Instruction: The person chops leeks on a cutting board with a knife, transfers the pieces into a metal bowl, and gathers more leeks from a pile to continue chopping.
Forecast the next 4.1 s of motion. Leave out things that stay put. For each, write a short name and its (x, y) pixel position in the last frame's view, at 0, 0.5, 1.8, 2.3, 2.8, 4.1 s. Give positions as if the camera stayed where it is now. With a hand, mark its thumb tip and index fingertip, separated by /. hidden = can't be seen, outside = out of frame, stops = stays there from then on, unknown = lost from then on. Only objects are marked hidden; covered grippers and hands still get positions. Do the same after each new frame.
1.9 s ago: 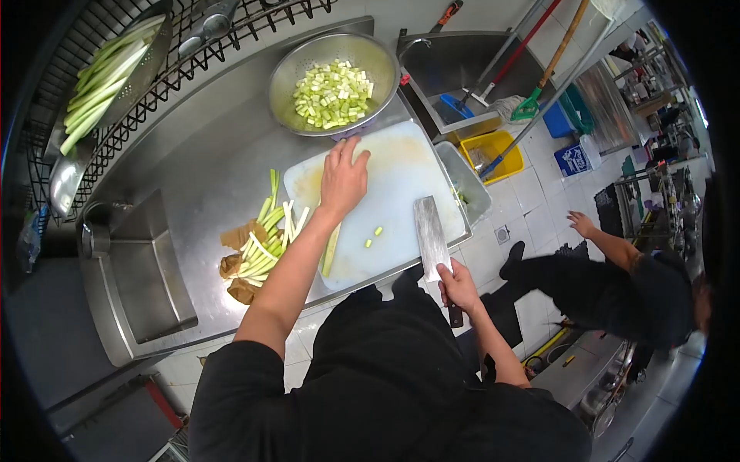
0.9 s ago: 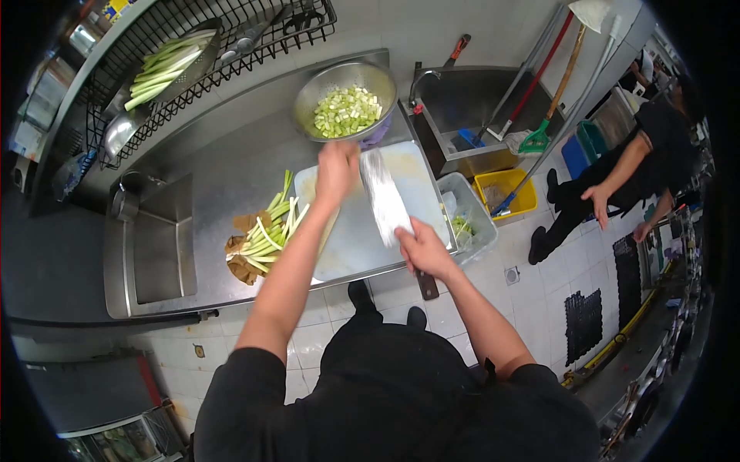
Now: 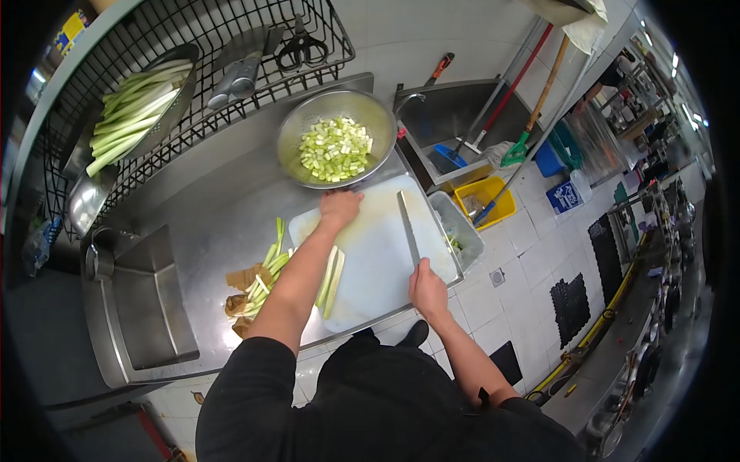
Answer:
cleaver with dark handle: (413, 245) (408, 231) (414, 254) (415, 261) (410, 255) (424, 245)
bunch of leek stalks: (331, 280) (331, 280) (389, 268) (384, 271) (382, 271) (378, 278)
left hand: (360, 194)/(348, 191) (309, 189)/(305, 185) (393, 269)/(391, 257) (394, 266)/(391, 252) (395, 266)/(391, 252) (345, 421)/(342, 418)
right hand: (413, 269)/(418, 268) (416, 257)/(418, 249) (433, 272)/(434, 269) (437, 282)/(438, 276) (429, 273)/(430, 267) (440, 267)/(441, 253)

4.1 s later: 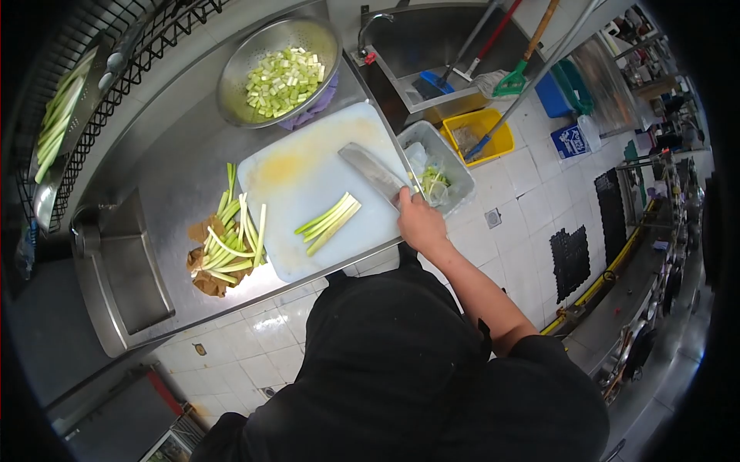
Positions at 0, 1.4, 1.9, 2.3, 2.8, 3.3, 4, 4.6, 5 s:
cleaver with dark handle: (386, 184) (388, 177) (368, 200) (368, 225) (352, 208) (345, 211) (352, 234) (337, 213) (336, 236)
left hand: (312, 374)/(310, 371) (316, 369)/(313, 364) (323, 230)/(321, 215) (338, 219)/(337, 201) (336, 219)/(330, 201) (335, 222)/(331, 207) (328, 228)/(323, 215) (320, 225)/(312, 211) (316, 231)/(312, 221)
right hand: (406, 210)/(407, 193) (410, 212)/(410, 192) (390, 231)/(395, 218) (394, 258)/(398, 246) (379, 237)/(382, 227) (372, 239)/(372, 227) (383, 266)/(383, 250) (365, 241)/(367, 228) (370, 265)/(369, 252)

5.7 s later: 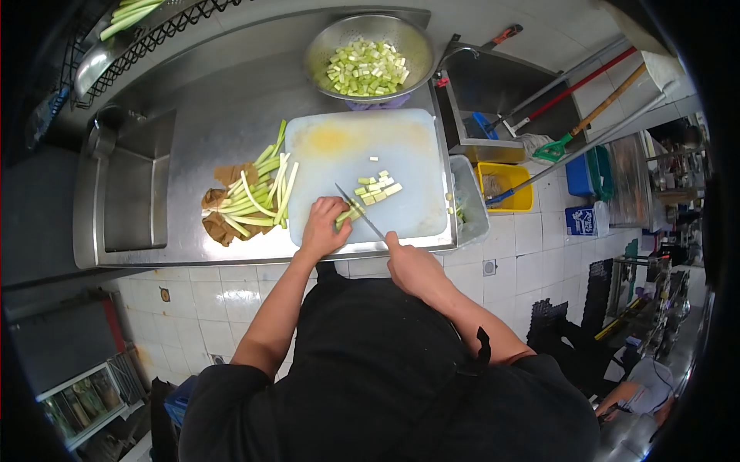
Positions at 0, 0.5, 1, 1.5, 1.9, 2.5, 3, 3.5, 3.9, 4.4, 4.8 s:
cleaver with dark handle: (369, 221) (359, 211) (365, 232) (368, 208) (432, 209) (418, 209) (431, 134) (444, 215) (414, 199) (401, 173) (455, 211)
bunch of leek stalks: (362, 201) (360, 199) (375, 186) (375, 186) (375, 186) (393, 163) (397, 52) hidden hidden hidden hidden
green leek ends: hidden hidden (341, 216) (338, 217) (337, 217) (336, 216) (336, 216) (336, 216) (336, 216) (350, 229) (387, 208)
left hand: (347, 218)/(345, 208) (345, 214)/(342, 204) (340, 218)/(338, 209) (338, 216)/(336, 209) (358, 175)/(352, 161) (405, 160)/(395, 151) (408, 41)/(397, 35) (409, 131)/(414, 127) (403, 105)/(407, 95) (350, 232)/(351, 216) (389, 212)/(390, 205)
right hand: (393, 257)/(396, 244) (382, 240)/(382, 229) (388, 267)/(391, 253) (384, 234)/(387, 223) (439, 229)/(441, 226) (418, 219)/(423, 220) (434, 148)/(434, 147) (443, 234)/(442, 234) (416, 220)/(423, 219) (410, 203)/(411, 193) (455, 230)/(457, 227)

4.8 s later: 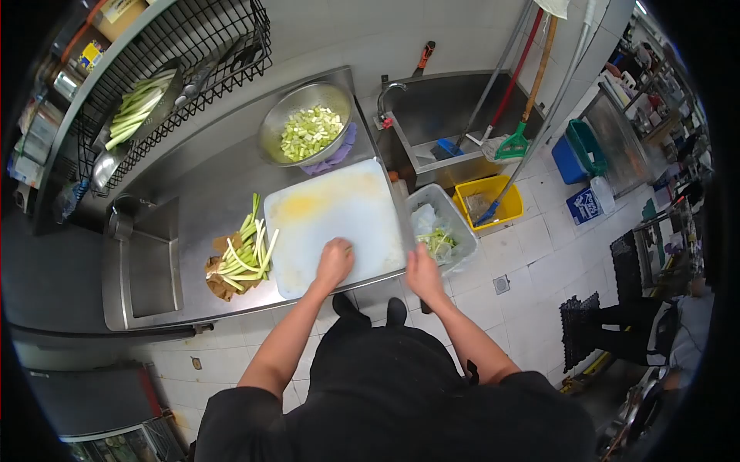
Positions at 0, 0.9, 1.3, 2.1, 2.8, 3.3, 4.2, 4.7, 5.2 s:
cleaver with dark handle: (407, 233) (366, 234) (355, 226) (373, 226) (371, 228) (369, 243) (363, 253) (364, 248) (370, 251)
small bunch of pale leek stalks: (266, 247) (264, 250) (262, 227) (335, 240) (335, 240) (339, 243) (337, 252) stops
thin pale leek strip: hidden hidden hidden (309, 224) (312, 227) (333, 233) (325, 246) (328, 249) (334, 243)
left hand: (348, 250)/(349, 244) (270, 247)/(255, 224) (265, 231)/(264, 218) (312, 226)/(306, 221) (310, 228)/(307, 220) (341, 247)/(339, 235) (338, 248)/(338, 243) (336, 251)/(335, 243) (341, 244)/(339, 242)
right hand: (410, 251)/(414, 248) (373, 254)/(380, 252) (364, 248)/(368, 244) (386, 246)/(388, 244) (380, 243)/(388, 242) (385, 260)/(391, 258) (382, 271)/(387, 269) stops

